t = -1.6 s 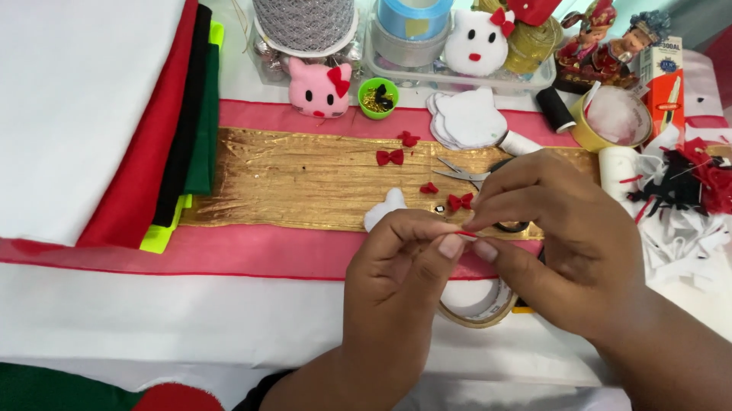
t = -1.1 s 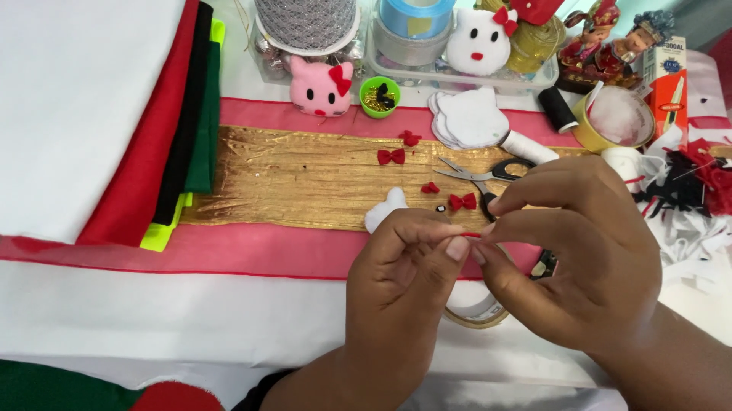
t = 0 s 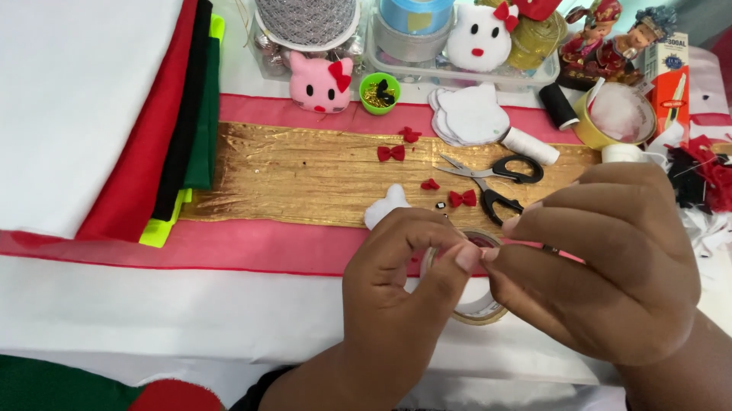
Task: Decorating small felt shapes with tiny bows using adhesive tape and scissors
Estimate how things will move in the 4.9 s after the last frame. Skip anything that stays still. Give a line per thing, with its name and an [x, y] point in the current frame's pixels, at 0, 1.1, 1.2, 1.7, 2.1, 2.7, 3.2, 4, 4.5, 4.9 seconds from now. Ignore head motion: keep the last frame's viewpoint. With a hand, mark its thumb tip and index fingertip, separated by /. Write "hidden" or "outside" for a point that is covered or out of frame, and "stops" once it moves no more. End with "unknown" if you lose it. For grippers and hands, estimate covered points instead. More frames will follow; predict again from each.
small red felt strip: [480, 245] [482, 238] [482, 238] [464, 225] [440, 215] [402, 198] [376, 199] [374, 201] [383, 198] [422, 209]
black-handled scissors: [482, 175] [482, 175] [482, 175] [482, 175] [477, 176] [505, 163] [435, 234] [434, 229] [453, 215] [495, 180]
left hand: [464, 246]/[463, 257] [473, 248]/[474, 232] [470, 245]/[468, 240] [448, 232]/[450, 235] [423, 223]/[430, 226] [387, 206]/[395, 211] [359, 203]/[370, 209] [358, 204]/[370, 208] [366, 204]/[375, 211] [408, 210]/[415, 220]
right hand: [481, 258]/[499, 255] [487, 243]/[499, 235] [487, 245]/[496, 236] [520, 181]/[530, 174] [503, 212]/[487, 158] [523, 195]/[514, 145] [459, 272]/[459, 223] [452, 257]/[457, 221] [474, 248]/[468, 198] [517, 202]/[495, 176]

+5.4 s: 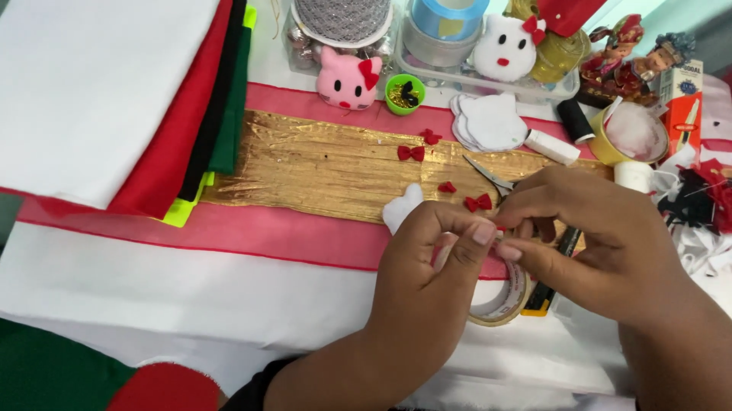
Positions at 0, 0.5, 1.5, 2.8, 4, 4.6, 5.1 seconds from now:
small red felt strip: [500, 227] [502, 230] [506, 231] [525, 242] [523, 241] [515, 237] [509, 240]
left hand: [485, 226]/[485, 239] [488, 224]/[484, 239] [492, 235]/[502, 228] [516, 256]/[516, 253] [514, 253]/[513, 247] [510, 249]/[509, 236] [499, 256]/[498, 244]
right hand: [498, 247]/[498, 228] [509, 234]/[503, 238] [516, 235]/[522, 220] [536, 243]/[527, 237] [531, 241]/[523, 236] [524, 243]/[517, 225] [524, 246]/[509, 230]

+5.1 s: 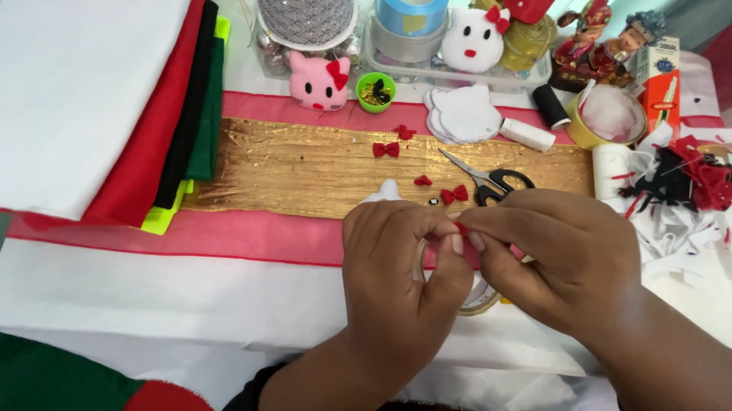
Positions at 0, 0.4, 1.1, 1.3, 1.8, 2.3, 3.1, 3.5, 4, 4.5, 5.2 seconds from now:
small red felt strip: [461, 228] [460, 227] [463, 231] [466, 233] [471, 248] [481, 231] [462, 229] [467, 229] [471, 229] [471, 221] [471, 233]
left hand: [448, 244]/[448, 232] [443, 243]/[448, 241] [451, 249]/[454, 238] [452, 244]/[455, 238] [449, 250]/[455, 248] [475, 240]/[467, 230] [448, 232]/[449, 237] [457, 233]/[457, 241] [462, 239]/[463, 240] [466, 236]/[466, 225] [463, 240]/[466, 240]
right hand: [478, 233]/[464, 219] [477, 235]/[463, 219] [475, 240]/[476, 227] [472, 248]/[484, 231] [470, 256]/[473, 238] [493, 227]/[493, 233] [477, 233]/[471, 208] [476, 236]/[473, 222] [485, 234]/[465, 211] [480, 219]/[475, 218] [481, 235]/[481, 224]

